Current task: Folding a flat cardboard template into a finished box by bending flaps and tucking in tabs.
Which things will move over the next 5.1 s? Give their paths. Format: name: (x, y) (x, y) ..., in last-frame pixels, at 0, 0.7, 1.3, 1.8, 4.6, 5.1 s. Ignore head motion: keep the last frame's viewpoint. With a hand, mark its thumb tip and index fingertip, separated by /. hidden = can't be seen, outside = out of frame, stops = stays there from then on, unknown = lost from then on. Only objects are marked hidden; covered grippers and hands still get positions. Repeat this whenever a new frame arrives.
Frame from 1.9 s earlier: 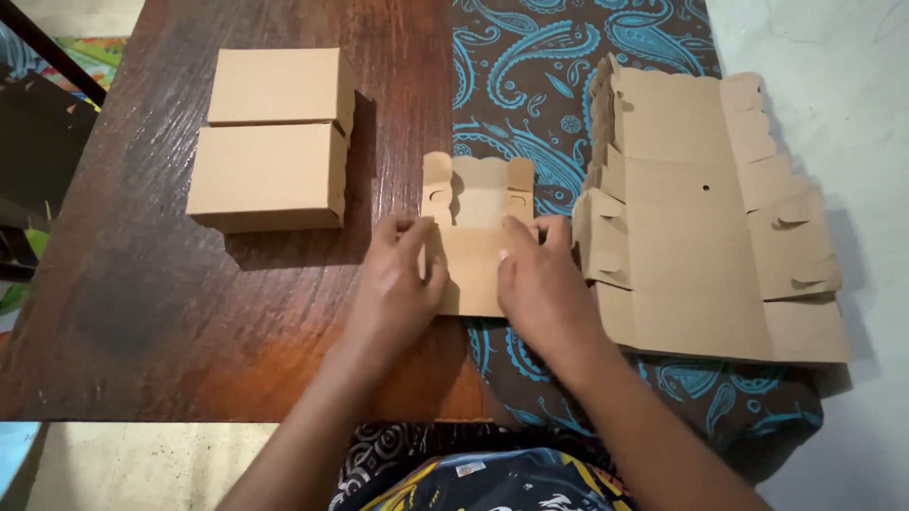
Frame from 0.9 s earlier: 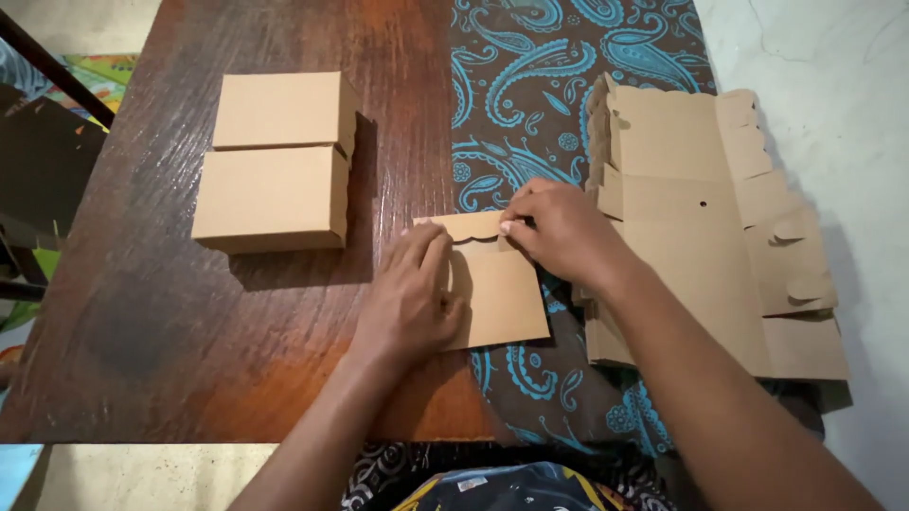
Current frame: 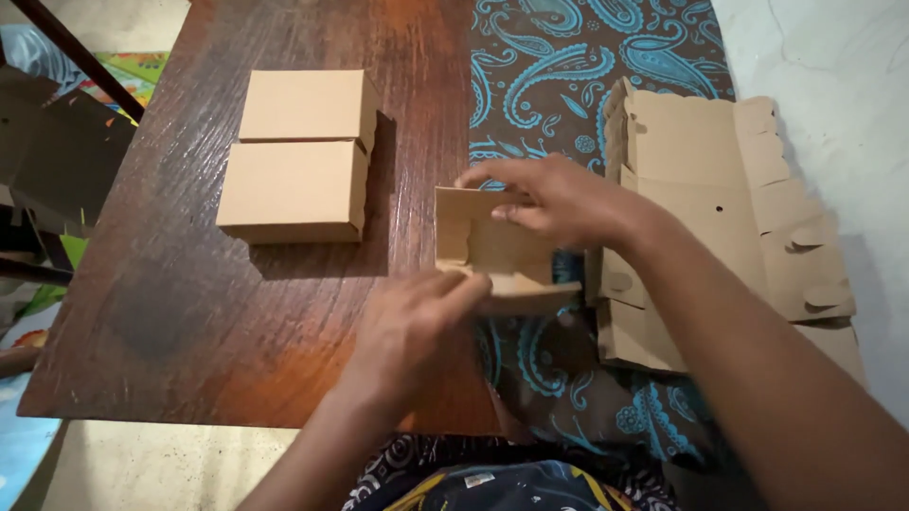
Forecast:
brown cardboard box template: (500, 255) (494, 306) (505, 295) (522, 235) (514, 295) (514, 295)
left hand: (481, 313)/(481, 296) (469, 387)/(492, 355) (480, 370)/(497, 333) (506, 213)/(495, 205) (430, 331)/(429, 310) (430, 331)/(430, 314)
right hand: (498, 221)/(475, 201) (489, 325)/(446, 306) (528, 247)/(494, 234) (498, 186)/(485, 179) unknown

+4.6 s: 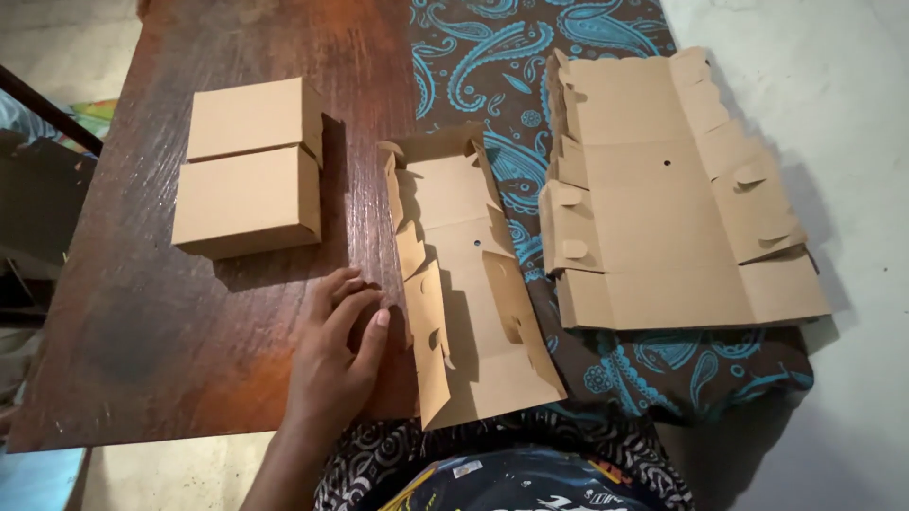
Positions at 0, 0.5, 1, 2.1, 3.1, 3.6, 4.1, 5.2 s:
brown cardboard box template: (466, 273) (466, 273) (466, 273) (470, 270) (449, 270) (453, 299) stops
left hand: (384, 316)/(384, 298) (384, 316)/(385, 300) (403, 331)/(413, 315) (447, 165)/(445, 131) (441, 150)/(460, 109) (468, 160)/(466, 155) (473, 157)/(478, 150) (466, 163)/(482, 148)

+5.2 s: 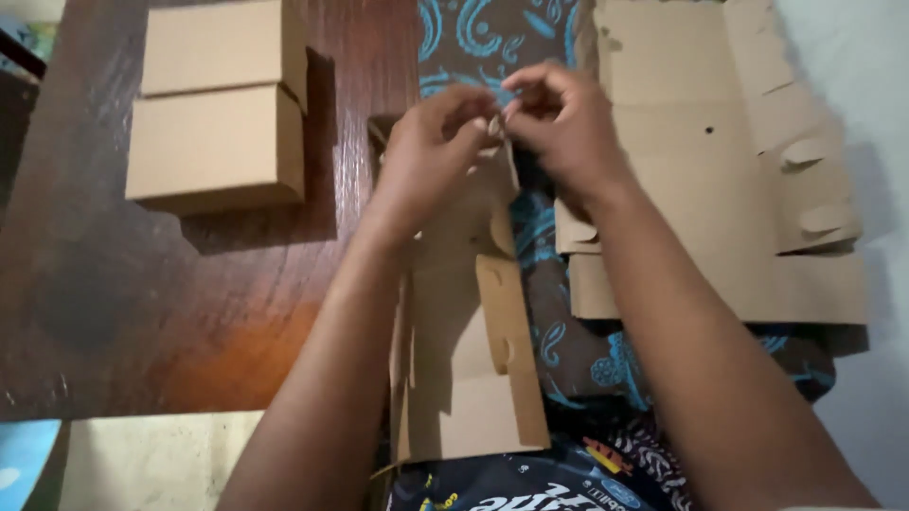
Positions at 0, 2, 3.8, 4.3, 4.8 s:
brown cardboard box template: (457, 277) (463, 251) stops

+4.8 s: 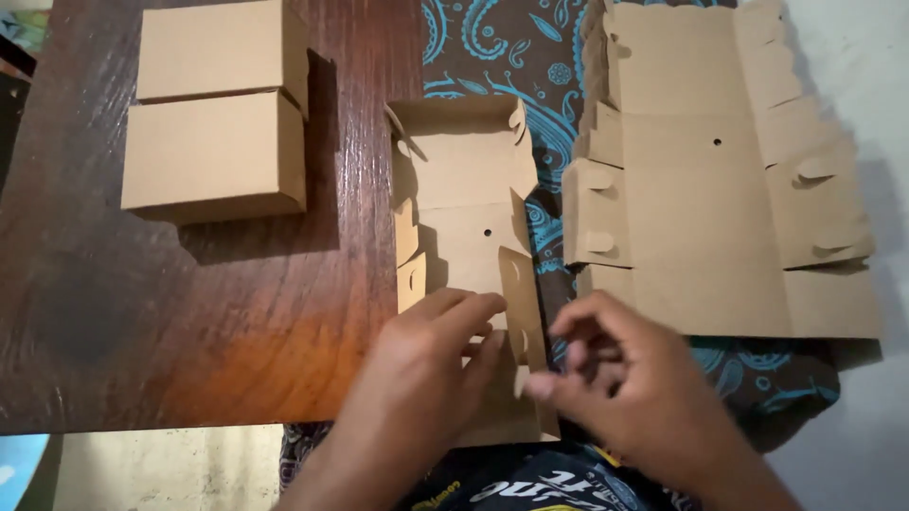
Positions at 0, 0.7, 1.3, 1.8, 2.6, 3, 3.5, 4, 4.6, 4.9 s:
brown cardboard box template: (469, 263) (468, 260) (467, 255) (465, 250) (473, 259) (474, 257) (476, 251) (472, 248) (484, 248) (478, 254)
left hand: (494, 335)/(504, 316) (567, 493)/(561, 452) (457, 158)/(459, 127) (409, 141)/(403, 122) (394, 125)/(394, 99) (397, 118)/(406, 108) (394, 127)/(406, 101) (393, 133)/(406, 96) (424, 92)/(412, 79) (423, 102)/(410, 83)
right hand: (533, 379)/(548, 347) (539, 340)/(515, 294) (532, 161)/(536, 118) (413, 147)/(400, 111) (429, 119)/(416, 70) (431, 130)/(422, 105) (421, 138)/(415, 92) (431, 136)/(416, 95) (451, 111)/(442, 75) (447, 120)/(431, 94)

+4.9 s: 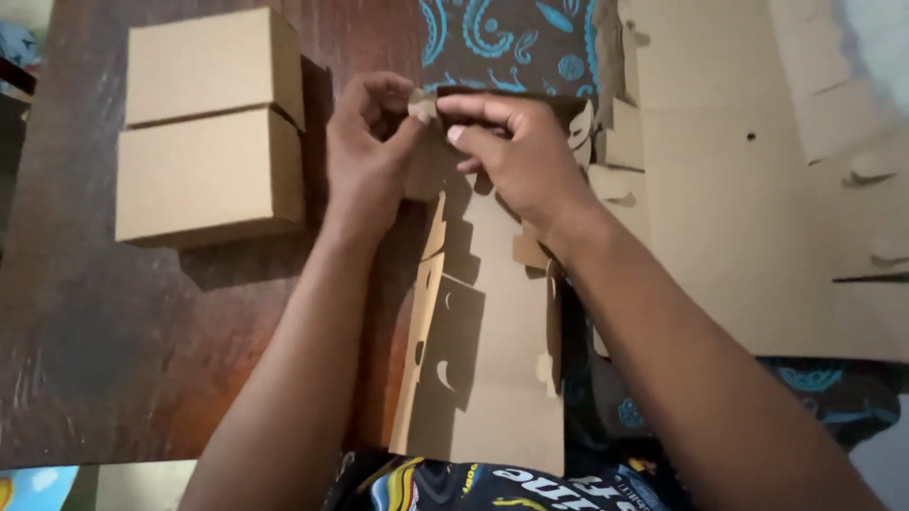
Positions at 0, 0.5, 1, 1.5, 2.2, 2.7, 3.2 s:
left hand: (425, 111)/(411, 91) (423, 107)/(407, 88) (413, 97)/(407, 91) (412, 99)/(402, 90) (411, 98)/(398, 85) (416, 98)/(408, 82) (420, 100)/(423, 80)
right hand: (452, 130)/(434, 102) (453, 124)/(430, 95) (449, 127)/(432, 92) (450, 130)/(427, 96) (454, 141)/(422, 94) (459, 132)/(433, 88) (440, 155)/(424, 91)

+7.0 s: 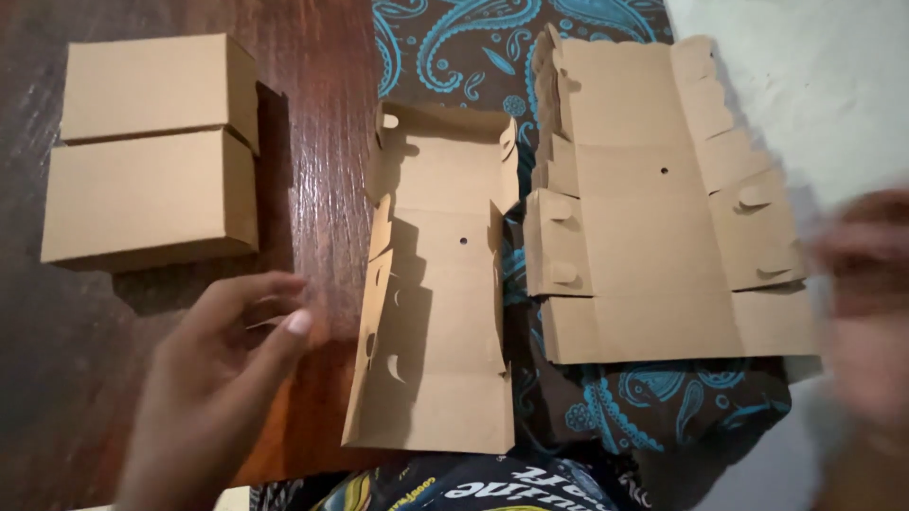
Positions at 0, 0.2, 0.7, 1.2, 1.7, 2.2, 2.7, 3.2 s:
left hand: (311, 328)/(309, 291) (375, 298)/(331, 250) (349, 244)/(365, 207) (365, 238)/(365, 218) (484, 289)/(484, 202) (543, 371)/(547, 316) (512, 312)/(511, 301) (494, 290)/(484, 257)
right hand: outside (619, 221)/(610, 203) (500, 281)/(460, 249) (510, 257)/(499, 205) (514, 277)/(492, 211) (517, 232)/(481, 221) (506, 229)/(502, 234) (503, 244)/(499, 214)

